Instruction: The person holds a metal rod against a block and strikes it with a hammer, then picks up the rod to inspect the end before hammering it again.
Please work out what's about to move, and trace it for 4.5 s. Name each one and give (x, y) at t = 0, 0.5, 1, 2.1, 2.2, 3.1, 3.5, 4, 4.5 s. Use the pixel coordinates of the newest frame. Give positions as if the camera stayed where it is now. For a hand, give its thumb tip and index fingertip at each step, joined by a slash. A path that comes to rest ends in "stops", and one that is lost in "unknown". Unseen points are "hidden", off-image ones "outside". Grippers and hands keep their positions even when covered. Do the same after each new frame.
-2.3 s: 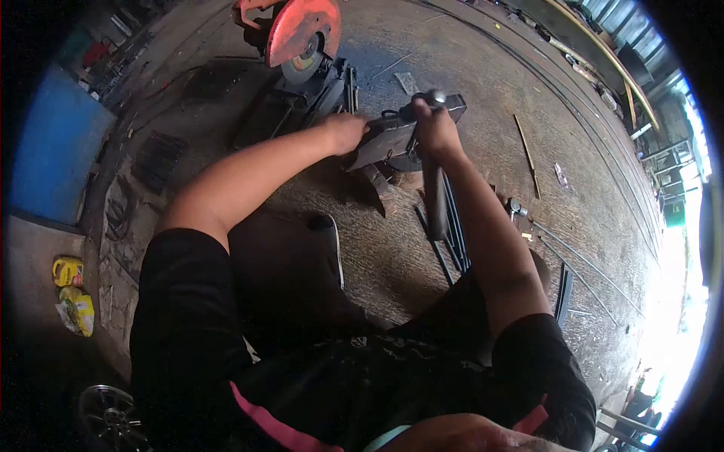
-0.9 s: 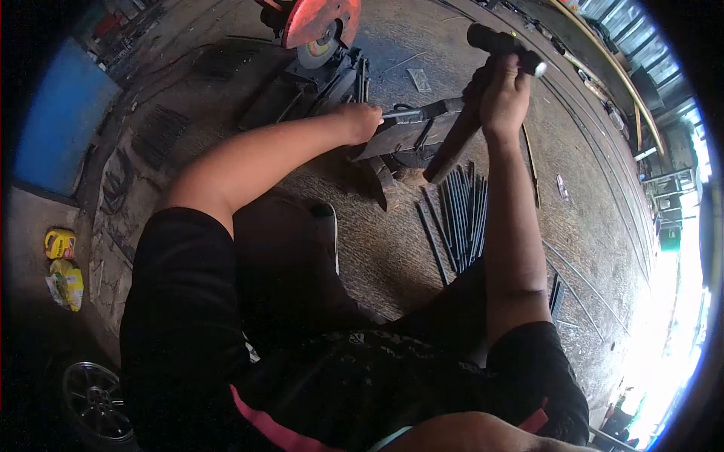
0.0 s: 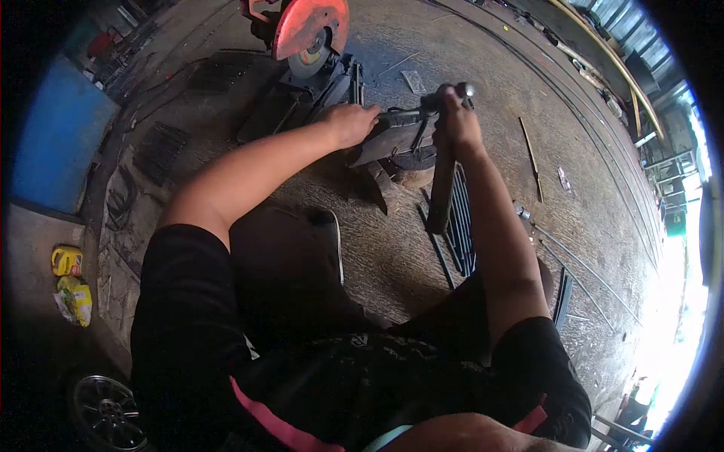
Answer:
wooden-handled ball-peen hammer: (445, 138) (515, 129) (504, 110) (494, 111) (508, 96) (508, 107) (502, 119) (496, 124) (493, 131)
short metal rod: (379, 115) (426, 102) (428, 100) (426, 98) (428, 98) (432, 100) stops
left hand: (374, 122)/(372, 112) (435, 100)/(414, 104) (436, 99)/(404, 107) (435, 93)/(406, 104) (436, 93)/(408, 104) (438, 93)/(411, 105) (436, 95)/(413, 103) (439, 95)/(417, 103) (439, 94)/(419, 97)
right hand: (447, 91)/(443, 103) (502, 79)/(502, 95) (505, 66)/(493, 83) (482, 79)/(490, 94) (502, 61)/(504, 75) (502, 75)/(507, 84) (490, 82)/(497, 97) (486, 85)/(492, 88) (485, 89)/(496, 96)

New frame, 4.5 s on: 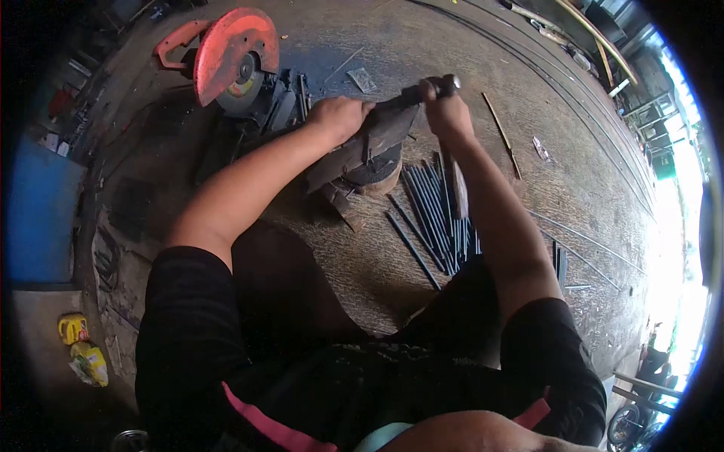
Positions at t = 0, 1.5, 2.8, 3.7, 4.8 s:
wooden-handled ball-peen hammer: (442, 130) (477, 78) (474, 73) (454, 119) (445, 118)
left hand: (374, 103)/(353, 110) (364, 116)/(352, 110) (367, 115)/(360, 108) stops
right hand: (424, 84)/(440, 88) (466, 21)/(467, 37) (474, 21)/(469, 37) (430, 77)/(438, 78) (425, 91)/(439, 86)

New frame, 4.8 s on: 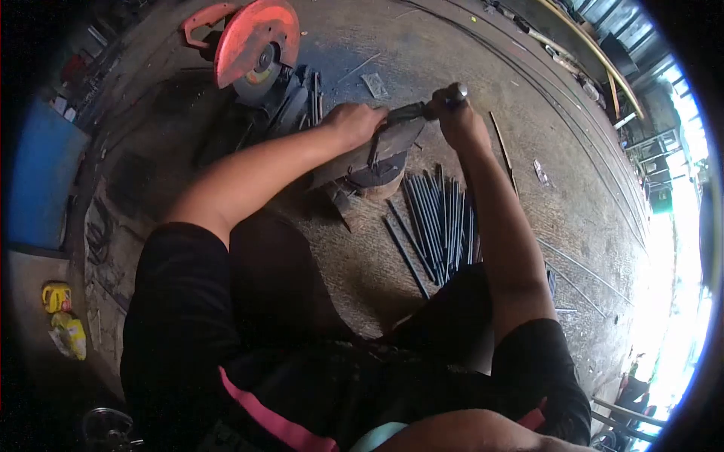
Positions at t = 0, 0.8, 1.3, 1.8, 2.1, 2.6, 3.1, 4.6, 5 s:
wooden-handled ball-peen hammer: (455, 130) (454, 139) (475, 101) (479, 106) (462, 119) (487, 89) (487, 91) (481, 111) (451, 147)
short metal rod: (384, 116) (380, 118) (383, 117) (389, 115) (386, 114) (381, 117) (379, 117) (371, 124) (366, 128)
left hand: (383, 122)/(377, 117) (382, 118)/(373, 115) (388, 114)/(365, 128) (393, 112)/(368, 127) (393, 111)/(369, 124) (394, 106)/(366, 129) (393, 110)/(370, 126) (393, 110)/(374, 130) (395, 112)/(376, 128)
right hand: (439, 102)/(452, 99) (442, 95)/(446, 101) (467, 52)/(469, 60) (474, 59)/(478, 68) (447, 82)/(454, 89) (494, 52)/(486, 67) (485, 48)/(489, 52) (482, 59)/(482, 72) (434, 107)/(440, 107)

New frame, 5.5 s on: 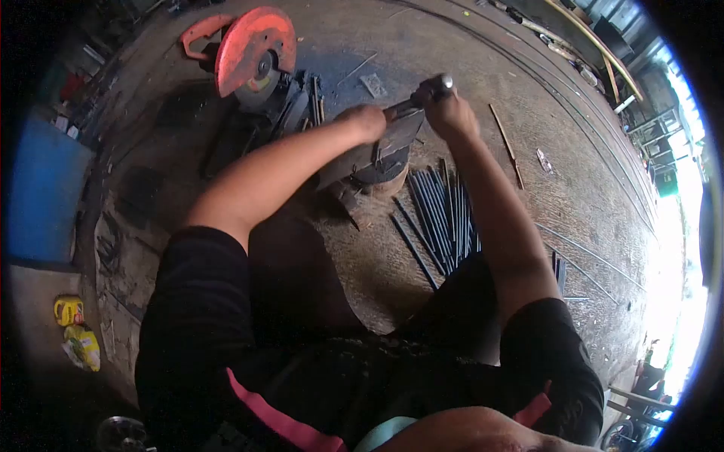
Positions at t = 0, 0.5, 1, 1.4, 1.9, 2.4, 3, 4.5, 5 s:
wooden-handled ball-peen hammer: (440, 119) (460, 100) (480, 77) (448, 118) (443, 125) (442, 133) (442, 130) (443, 143) (445, 144)
short metal rod: (379, 116) (384, 119) (381, 114) (377, 116) (379, 118) (379, 116) (378, 119) (362, 103) (367, 119)
left hand: (395, 115)/(372, 127) (396, 113)/(374, 124) (391, 114)/(373, 119) (385, 118)/(369, 118) (386, 119)/(374, 119) (394, 115)/(373, 120) (390, 114)/(371, 122) (363, 95)/(358, 106) (372, 116)/(364, 119)
right hand: (425, 94)/(445, 86) (446, 56)/(464, 53) (479, 28)/(478, 42) (425, 76)/(440, 76) (421, 89)/(428, 92) (419, 97)/(431, 90) (421, 102)/(429, 101) (418, 109)/(425, 105) (421, 108)/(431, 109)

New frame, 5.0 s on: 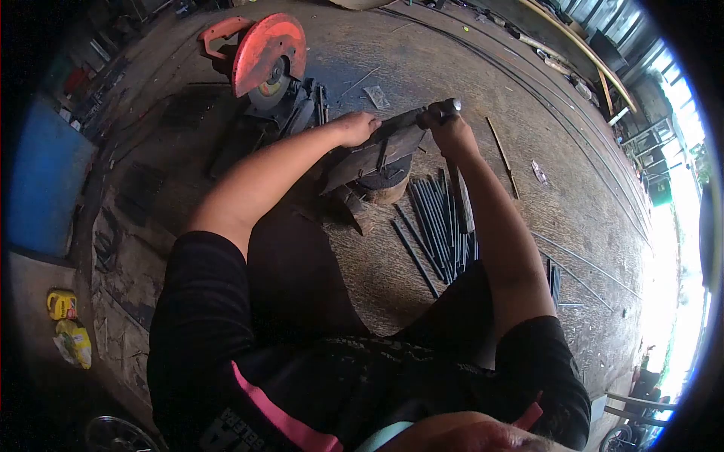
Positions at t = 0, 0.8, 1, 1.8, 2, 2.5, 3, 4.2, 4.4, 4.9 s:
left hand: (382, 122)/(373, 126) (386, 123)/(377, 127) (386, 123)/(378, 127) (384, 122)/(376, 128) (385, 121)/(374, 128) (383, 121)/(377, 127) (384, 119)/(374, 126) (393, 124)/(387, 112) (388, 131)/(383, 116) (371, 137)/(384, 119)

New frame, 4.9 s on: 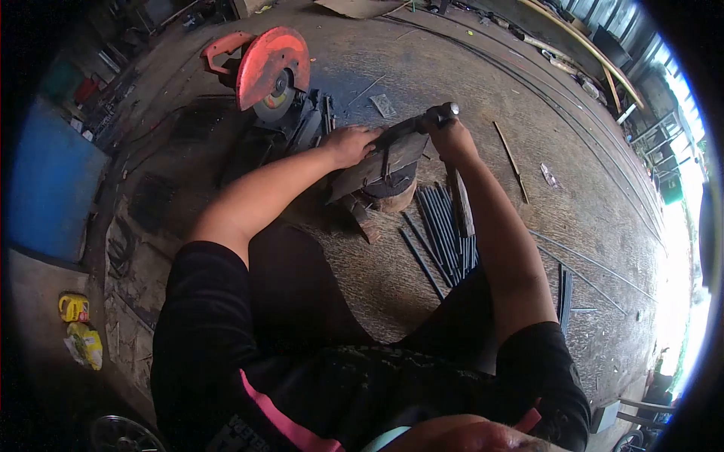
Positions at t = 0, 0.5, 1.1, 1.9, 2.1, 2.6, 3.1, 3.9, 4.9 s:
wooden-handled ball-peen hammer: (449, 155) (448, 155) (448, 154) (452, 155) (459, 155) (455, 151) (445, 139) (461, 130) (450, 149)
short metal rod: (376, 136) (377, 124) (374, 130) (379, 123) (382, 128) (388, 127) stops
left hand: (372, 146)/(384, 127) (375, 127)/(374, 121) (375, 136)/(367, 123) (379, 128)/(373, 122) (381, 128)/(372, 127) (387, 131)/(381, 128) (394, 135)/(387, 132) (390, 133)/(381, 128) (394, 128)/(385, 129)
right hand: (428, 121)/(433, 122) (427, 122)/(434, 120) (426, 123)/(429, 122) (427, 123)/(433, 129) (445, 112)/(446, 133) (437, 110)/(443, 117) (432, 109)/(441, 109) (441, 89)/(449, 95) (433, 110)/(444, 112)

